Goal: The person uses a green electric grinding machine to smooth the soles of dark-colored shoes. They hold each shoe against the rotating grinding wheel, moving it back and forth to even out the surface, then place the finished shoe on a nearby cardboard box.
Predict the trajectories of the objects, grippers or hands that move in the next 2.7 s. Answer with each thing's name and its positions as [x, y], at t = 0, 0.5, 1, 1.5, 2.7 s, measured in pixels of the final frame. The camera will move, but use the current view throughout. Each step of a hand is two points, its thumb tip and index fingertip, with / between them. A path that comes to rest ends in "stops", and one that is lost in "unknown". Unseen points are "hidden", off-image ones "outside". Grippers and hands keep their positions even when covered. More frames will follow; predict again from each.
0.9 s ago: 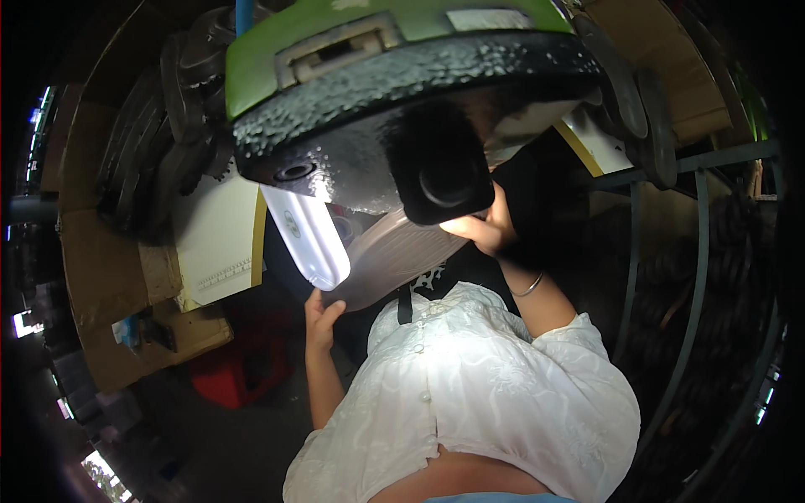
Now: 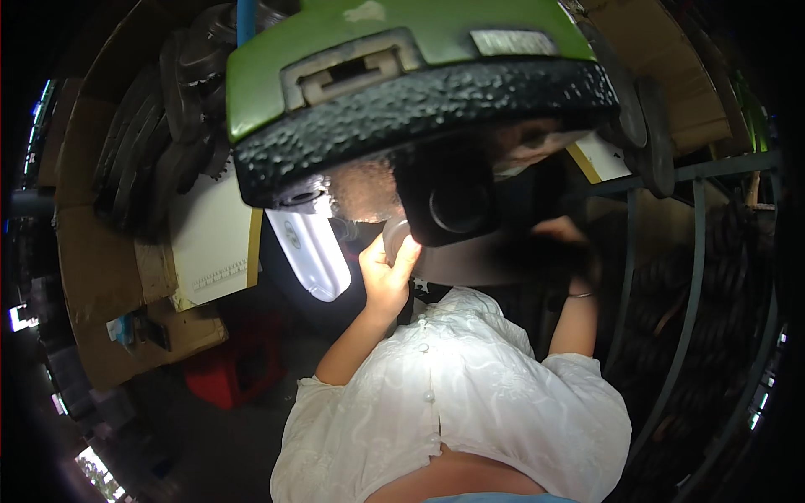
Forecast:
dark brown shoe sole: [481, 258] [482, 225] [458, 229] [362, 259] [484, 197]
left hand: [416, 239]/[417, 225] [392, 255]/[386, 232] [367, 265]/[367, 254] [271, 288]/[269, 268] [472, 224]/[461, 189]
right hand: [538, 260]/[527, 236] [596, 164]/[580, 139] [565, 152]/[538, 112] [461, 231]/[448, 188] [467, 203]/[511, 148]

